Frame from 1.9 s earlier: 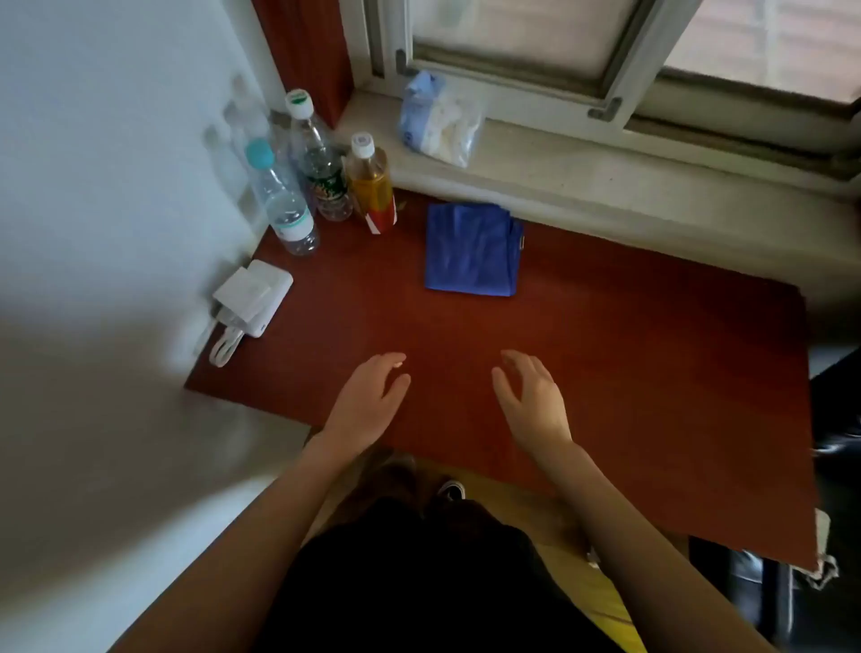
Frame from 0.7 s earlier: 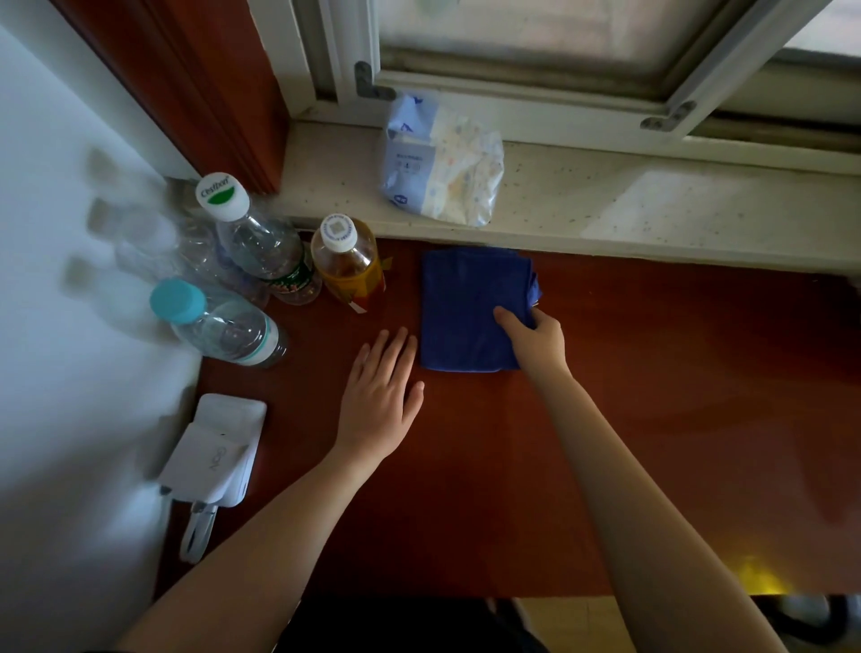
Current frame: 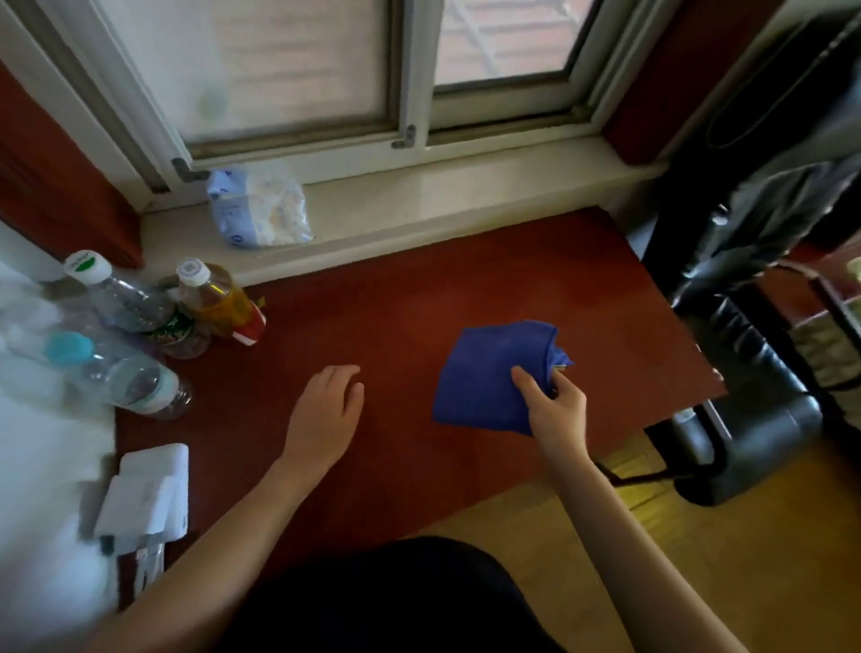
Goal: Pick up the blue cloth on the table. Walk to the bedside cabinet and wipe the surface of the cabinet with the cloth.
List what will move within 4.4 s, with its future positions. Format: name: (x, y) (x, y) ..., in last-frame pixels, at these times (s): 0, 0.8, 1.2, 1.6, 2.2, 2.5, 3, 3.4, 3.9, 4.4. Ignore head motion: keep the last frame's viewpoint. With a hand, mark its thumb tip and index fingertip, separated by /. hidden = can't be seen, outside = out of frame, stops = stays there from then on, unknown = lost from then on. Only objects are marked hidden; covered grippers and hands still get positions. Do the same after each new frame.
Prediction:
folded blue cloth: (498, 376) outside outside outside outside outside outside outside outside (833, 273)
left hand: (357, 383)/(357, 367) outside/(604, 648) (737, 597)/(728, 596) outside outside outside outside outside outside (785, 293)/(765, 290)
right hand: (519, 366)/(520, 367) outside outside outside outside outside outside outside outside (851, 270)/(854, 274)

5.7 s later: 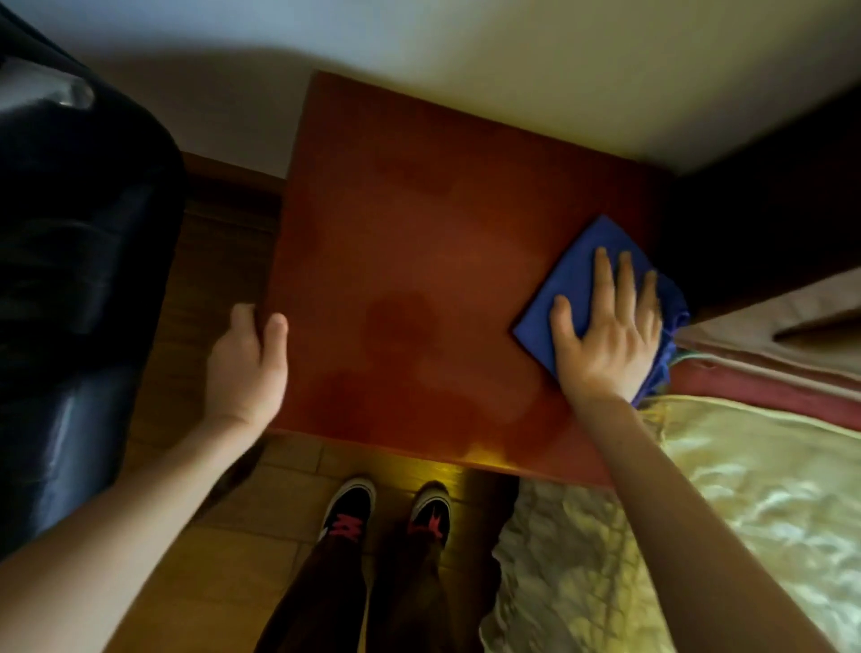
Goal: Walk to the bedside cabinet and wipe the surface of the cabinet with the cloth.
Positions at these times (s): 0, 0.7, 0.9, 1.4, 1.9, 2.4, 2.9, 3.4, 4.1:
folded blue cloth: (601, 310) (597, 230) (488, 193) (555, 208) (347, 160) (581, 233) (469, 384) (439, 280) (341, 209)
right hand: (561, 296)/(604, 254) (552, 214)/(597, 171) (432, 187)/(474, 133) (505, 209)/(539, 156) (286, 180)/(298, 110) (538, 204)/(595, 177) (412, 408)/(427, 341) (381, 294)/(406, 228) (293, 242)/(281, 177)

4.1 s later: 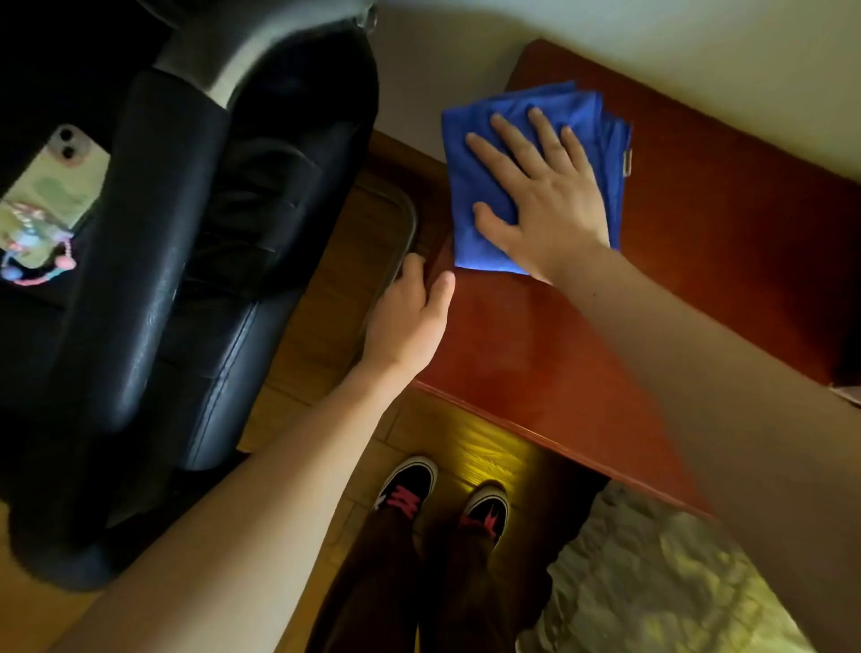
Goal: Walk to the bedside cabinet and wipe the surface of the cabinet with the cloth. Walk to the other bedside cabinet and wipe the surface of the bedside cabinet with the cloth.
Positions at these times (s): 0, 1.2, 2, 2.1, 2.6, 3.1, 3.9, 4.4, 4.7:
folded blue cloth: (535, 180) (552, 353) (576, 396) (572, 399) (568, 397) outside hidden hidden hidden
left hand: (444, 270)/(430, 273) (445, 271)/(439, 275) (448, 271)/(443, 273) (448, 272)/(441, 270) (450, 273)/(435, 268) (495, 426)/(471, 359) unknown
right hand: (479, 205)/(482, 139) (487, 362)/(511, 296) (545, 390)/(592, 338) (595, 403)/(677, 382) (586, 409)/(604, 445) outside unknown

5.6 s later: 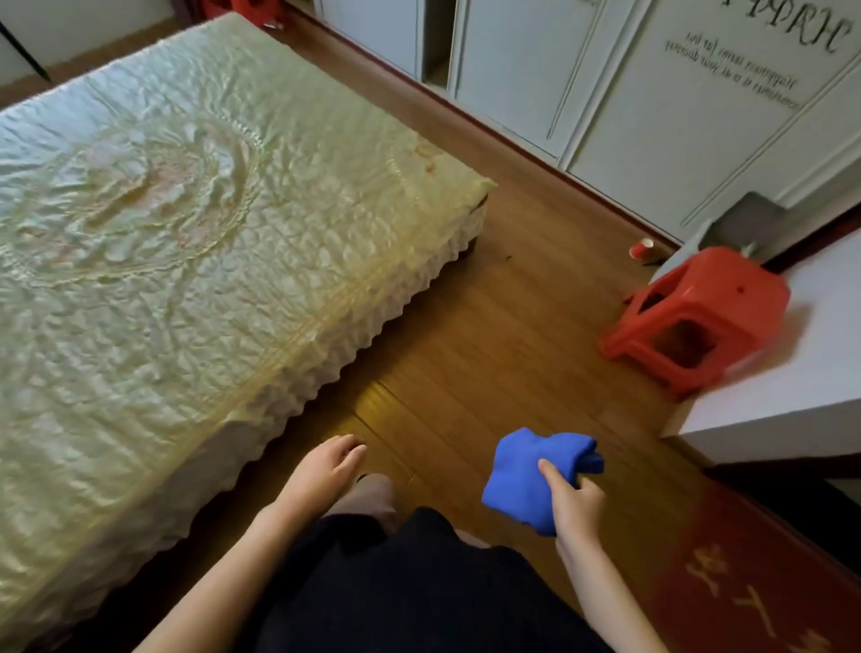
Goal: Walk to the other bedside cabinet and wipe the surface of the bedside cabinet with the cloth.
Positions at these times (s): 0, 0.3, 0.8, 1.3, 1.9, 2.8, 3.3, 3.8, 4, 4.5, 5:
folded blue cloth: (538, 478) (528, 339) (613, 228) (625, 110) (576, 7) outside outside outside outside outside outside
left hand: (367, 447)/(368, 446) (355, 352)/(357, 356) (470, 159)/(469, 171) (514, 85)/(515, 95) (499, 23)/(502, 33) outside outside outside outside outside outside
right hand: (541, 463)/(549, 464) (531, 331)/(537, 333) (620, 217)/(621, 230) (626, 101)/(628, 108) (576, 1)/(580, 4) outside outside outside outside outside outside

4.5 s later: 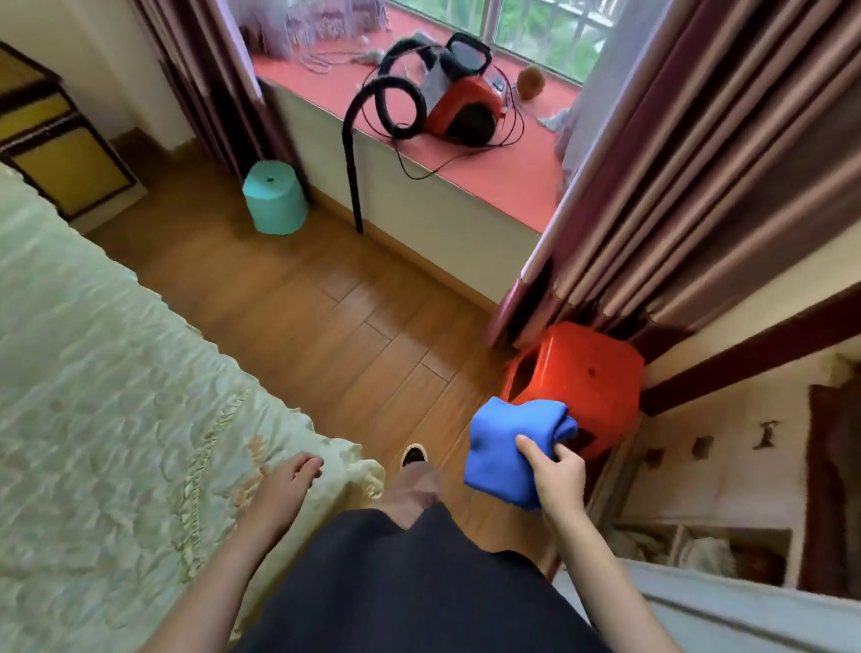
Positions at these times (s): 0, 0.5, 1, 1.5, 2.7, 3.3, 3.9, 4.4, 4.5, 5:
folded blue cloth: (517, 448) (524, 281) (389, 155) (269, 114) (71, 17) outside (3, 77) outside outside (9, 72)
left hand: (318, 459)/(326, 473) (364, 268)/(370, 279) (284, 225)/(296, 227) (182, 190)/(194, 190) outside outside outside outside stops
right hand: (520, 440)/(523, 448) (524, 273)/(529, 282) (388, 155)/(393, 156) (268, 111)/(279, 115) (68, 15)/(78, 15) outside (2, 71)/(12, 74) outside outside outside

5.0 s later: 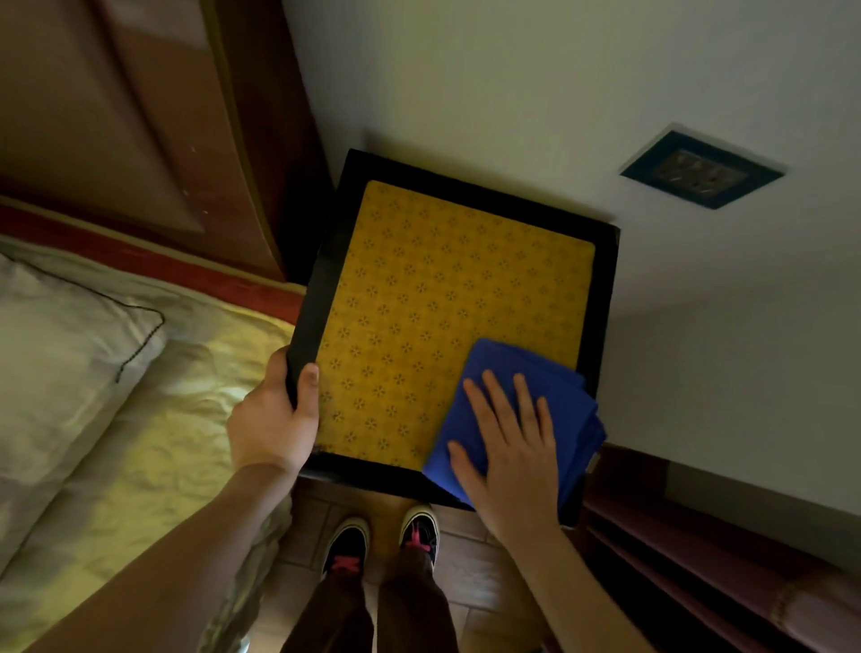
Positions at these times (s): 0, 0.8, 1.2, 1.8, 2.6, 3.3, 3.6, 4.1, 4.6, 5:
folded blue cloth: (514, 427) (486, 418) (446, 241) (382, 207) (397, 252) (415, 358) (397, 377) (391, 360) (411, 342) (532, 403)
left hand: (303, 364)/(293, 358) (304, 362)/(292, 356) (308, 365)/(290, 347) (308, 363)/(287, 343) (307, 362)/(286, 345) (304, 361)/(303, 340) (294, 359)/(300, 340) (290, 360)/(301, 343) (291, 361)/(305, 356) (290, 362)/(306, 352)
right hand: (454, 437)/(472, 383) (426, 443)/(427, 384) (387, 238)/(413, 197) (318, 217)/(358, 159) (334, 266)/(364, 206) (358, 385)/(366, 315) (346, 419)/(346, 343) (336, 391)/(343, 319) (351, 366)/(372, 299) (479, 398)/(524, 347)

